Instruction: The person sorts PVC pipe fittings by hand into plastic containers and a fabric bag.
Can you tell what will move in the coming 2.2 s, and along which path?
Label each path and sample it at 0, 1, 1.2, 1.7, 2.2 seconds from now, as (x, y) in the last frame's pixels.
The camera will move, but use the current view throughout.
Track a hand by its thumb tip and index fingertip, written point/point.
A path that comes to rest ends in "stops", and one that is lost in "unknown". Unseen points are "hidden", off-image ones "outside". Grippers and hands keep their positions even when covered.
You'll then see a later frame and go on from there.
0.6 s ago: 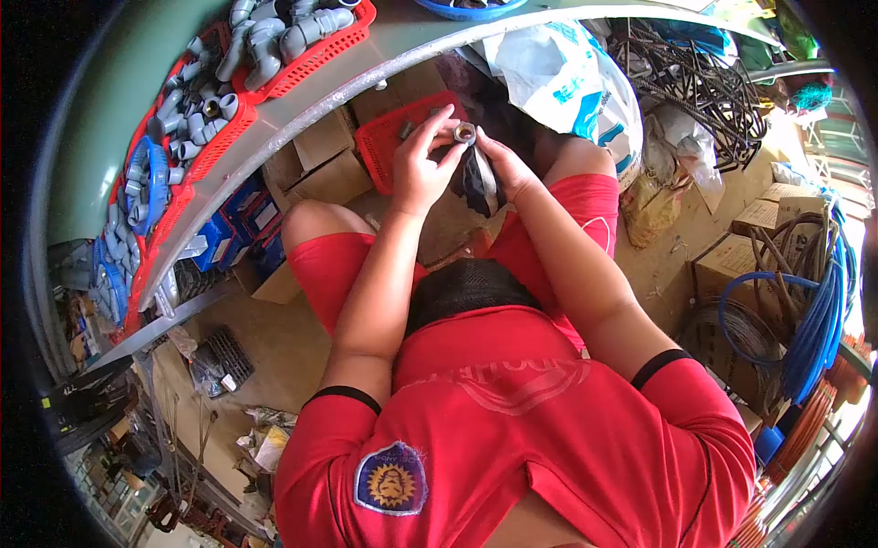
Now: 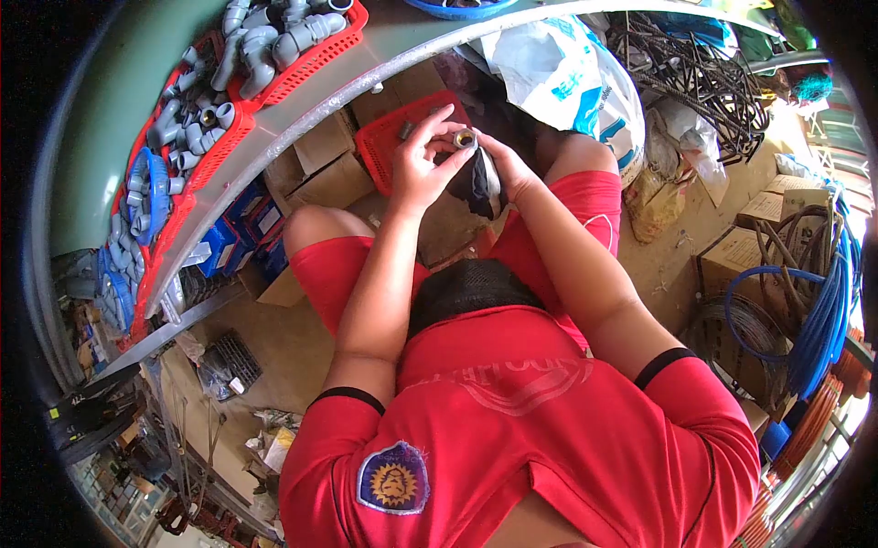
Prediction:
left hand: (468, 147)/(452, 108) (474, 168)/(472, 141) (473, 167)/(473, 142) (471, 161)/(468, 141) (459, 149)/(457, 131)

